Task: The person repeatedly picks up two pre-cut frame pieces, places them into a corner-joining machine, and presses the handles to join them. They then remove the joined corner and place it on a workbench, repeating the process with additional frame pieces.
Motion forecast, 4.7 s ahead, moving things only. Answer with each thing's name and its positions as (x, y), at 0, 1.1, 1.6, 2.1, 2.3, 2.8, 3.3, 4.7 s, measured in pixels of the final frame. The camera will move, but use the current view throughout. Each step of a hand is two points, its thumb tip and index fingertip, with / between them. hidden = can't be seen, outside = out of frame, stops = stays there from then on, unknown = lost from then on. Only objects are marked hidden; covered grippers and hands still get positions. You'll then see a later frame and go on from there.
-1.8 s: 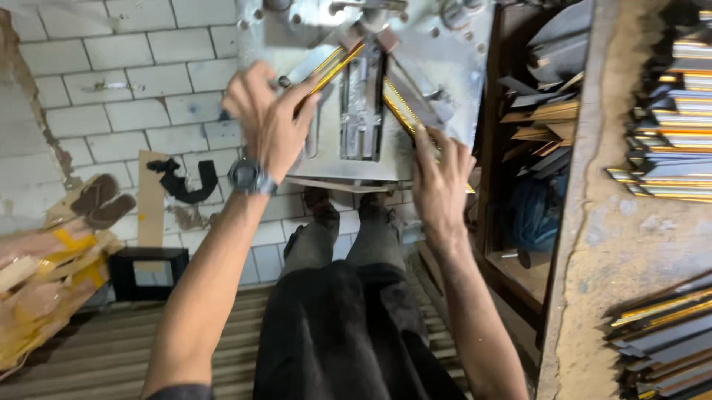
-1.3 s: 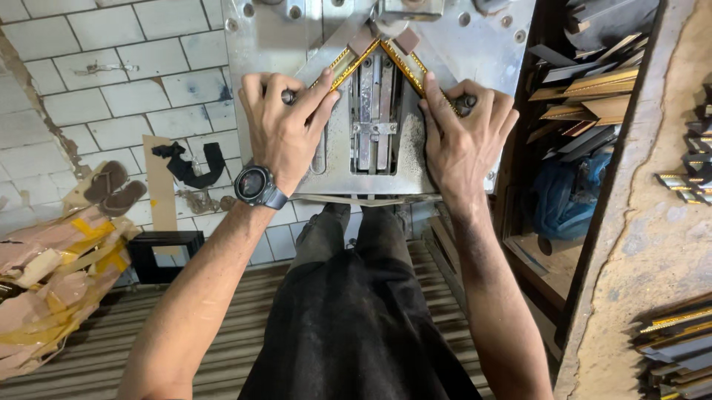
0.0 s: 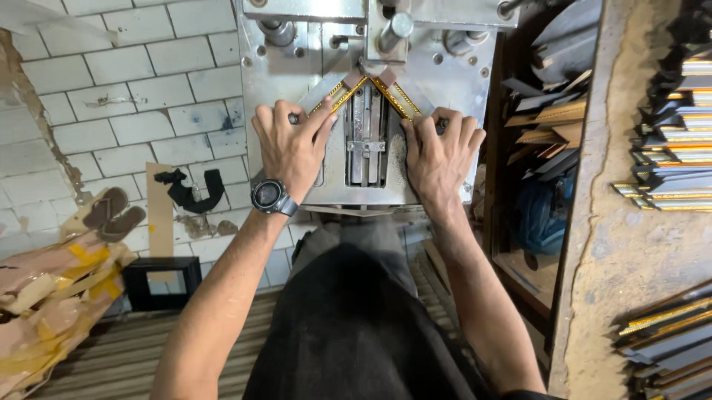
short gold frame strip: (336, 100) (344, 141) (344, 141) (344, 141) (332, 182) (335, 193) (335, 193) (406, 189)
long gold frame strip: (403, 107) (412, 137) (412, 137) (412, 137) (405, 160) (409, 172) (409, 172) hidden
short gold frame strip: hidden outside outside (306, 188) (316, 146) (355, 97) (357, 96) (346, 125)
long gold frame strip: hidden outside outside (688, 254) (605, 207) (420, 101) (412, 95) (431, 139)
left hand: (334, 116)/(330, 98) outside outside (289, 226)/(284, 208) (301, 178)/(296, 160) (345, 122)/(340, 104) (347, 122)/(348, 99) (398, 179)/(408, 158)
right hand: (407, 116)/(421, 120) outside outside (452, 171)/(443, 141) (432, 198)/(426, 173) (434, 139)/(437, 119) (434, 124)/(431, 104) (445, 159)/(462, 128)

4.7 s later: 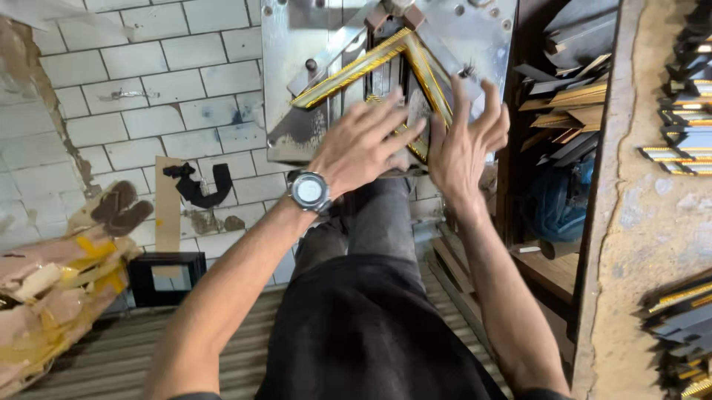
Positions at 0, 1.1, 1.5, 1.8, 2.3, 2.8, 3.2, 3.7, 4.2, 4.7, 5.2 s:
short gold frame strip: (405, 144) (335, 176) (332, 174) (330, 168) (331, 162) (309, 162) (313, 120) (349, 71) (362, 50) (369, 37) (364, 70)
long gold frame strip: hidden (356, 60) (355, 51) (360, 43) (356, 47) (361, 88) (404, 131) (433, 84) (428, 54) (429, 43) (427, 75)
short gold frame strip: (350, 70) (425, 52) (421, 47) (422, 42) (421, 43) (441, 109) (389, 239) (400, 187) (410, 161) (409, 158) (409, 170)
long gold frame strip: (433, 89) (416, 167) (413, 165) (408, 165) (407, 155) (384, 203) (311, 217) (336, 187) (340, 161) (341, 158) (344, 171)
left hand: (398, 130)/(409, 106) (357, 71)/(353, 50) (354, 69)/(351, 49) (357, 63)/(353, 46) (353, 74)/(351, 57) (329, 169)/(308, 160) (287, 161)/(287, 150) (341, 98)/(338, 75) (359, 67)/(358, 43) (364, 56)/(358, 37) (361, 71)/(360, 54)
right hand: (445, 112)/(463, 76) (442, 94)/(443, 77) (438, 84)/(439, 69) (438, 79)/(440, 63) (433, 84)/(438, 72) (442, 120)/(434, 77) (407, 162)/(428, 152) (437, 118)/(446, 106) (437, 77)/(439, 57) (439, 67)/(443, 51) (435, 78)/(445, 80)

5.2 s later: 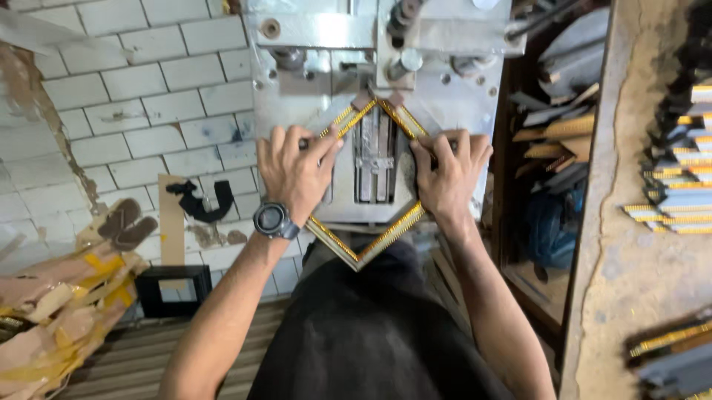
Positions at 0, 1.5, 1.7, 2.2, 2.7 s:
short gold frame strip: hidden (690, 165) (695, 171) (590, 202) (330, 132)
long gold frame strip: hidden hidden hidden outside (533, 218)
left hand: (338, 135)/(335, 120) (677, 193)/(689, 169) (690, 185)/(691, 167) (577, 217)/(569, 199) (318, 165)/(309, 140)
right hand: (415, 134)/(426, 136) outside outside outside (546, 233)/(548, 223)

